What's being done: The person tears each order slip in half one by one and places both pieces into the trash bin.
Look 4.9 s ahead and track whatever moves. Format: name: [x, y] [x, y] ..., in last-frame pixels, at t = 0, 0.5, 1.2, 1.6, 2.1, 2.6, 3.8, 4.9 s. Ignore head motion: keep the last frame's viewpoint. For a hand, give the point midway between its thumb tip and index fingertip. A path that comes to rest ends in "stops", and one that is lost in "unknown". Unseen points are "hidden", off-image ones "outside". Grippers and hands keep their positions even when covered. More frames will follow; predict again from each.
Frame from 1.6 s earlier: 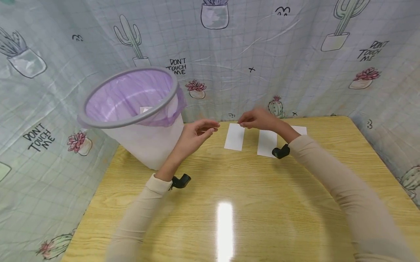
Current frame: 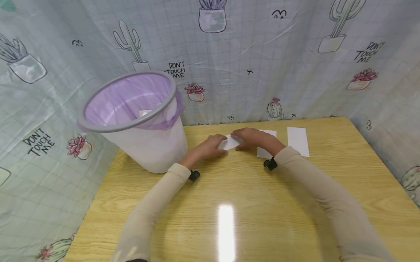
white paper order slip: [230, 143] [231, 146] [233, 146] [231, 145] [233, 147] [234, 145] [232, 141] [240, 145]
left hand: [226, 146] [228, 148] [229, 150] [230, 147] [228, 146] [232, 139] [229, 132] [233, 133]
right hand: [232, 142] [234, 147] [237, 149] [235, 147] [233, 143] [235, 139] [233, 132] [245, 135]

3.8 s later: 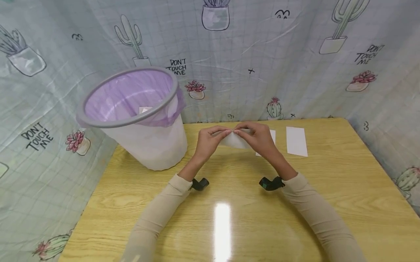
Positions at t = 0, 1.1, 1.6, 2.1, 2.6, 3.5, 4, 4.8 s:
white paper order slip: [233, 140] [240, 144] [238, 145] [243, 143] [244, 141] [221, 136] [215, 139] [201, 139]
torn half of white order slip: hidden hidden hidden hidden hidden [260, 136] [262, 138] [271, 134]
left hand: [230, 130] [234, 132] [231, 134] [230, 132] [228, 132] [218, 126] [212, 127] [200, 129]
right hand: [234, 131] [246, 133] [246, 134] [253, 130] [254, 129] [260, 124] [258, 130] [265, 125]

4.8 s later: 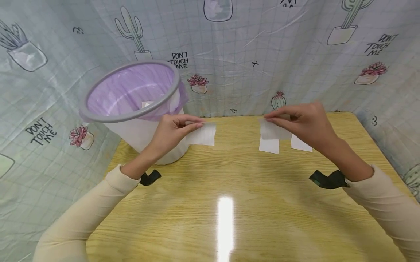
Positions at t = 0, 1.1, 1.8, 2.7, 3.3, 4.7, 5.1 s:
white paper order slip: [202, 134] [187, 121] [172, 105] [144, 78] [136, 76] [126, 68] [123, 66]
torn half of white order slip: [275, 129] [260, 114] [248, 111] [225, 106] [217, 104] [196, 94] [189, 87]
left hand: [202, 124] [186, 111] [174, 94] [143, 64] [134, 62] [123, 54] [119, 51]
right hand: [268, 120] [251, 103] [238, 100] [212, 95] [205, 93] [182, 80] [174, 73]

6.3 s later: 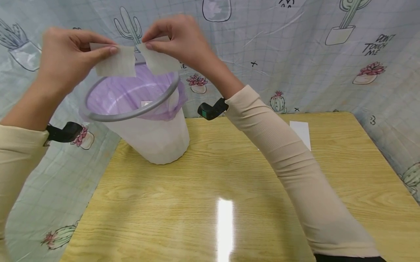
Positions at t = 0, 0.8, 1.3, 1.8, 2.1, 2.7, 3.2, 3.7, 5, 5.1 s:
white paper order slip: [116, 61] [111, 62] [135, 96] hidden hidden hidden hidden hidden hidden hidden
torn half of white order slip: [159, 58] [155, 61] [155, 66] hidden hidden hidden hidden hidden hidden hidden
left hand: [113, 47] [109, 49] [111, 50] [125, 58] [151, 70] [180, 87] [201, 108] [222, 122] [267, 144] [264, 144]
right hand: [142, 43] [137, 47] [135, 49] [152, 61] [184, 79] [223, 95] [247, 110] [260, 119] [272, 135] [273, 136]

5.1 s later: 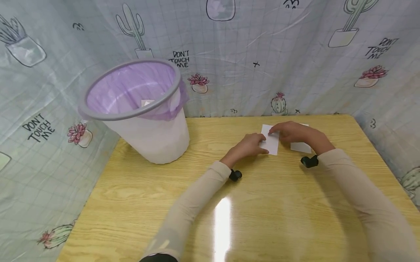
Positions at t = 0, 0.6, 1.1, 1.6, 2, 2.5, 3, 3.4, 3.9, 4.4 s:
white paper order slip: [269, 140] [264, 146] [265, 147] [264, 149] [264, 148] [264, 143] stops
left hand: [266, 145] [257, 145] [261, 151] [260, 150] [258, 148] [263, 144] [263, 137] [264, 132] [264, 128] [263, 127]
right hand: [275, 137] [270, 146] [268, 147] [266, 150] [267, 151] [268, 145] [269, 139] [268, 132] [269, 127] [270, 127]

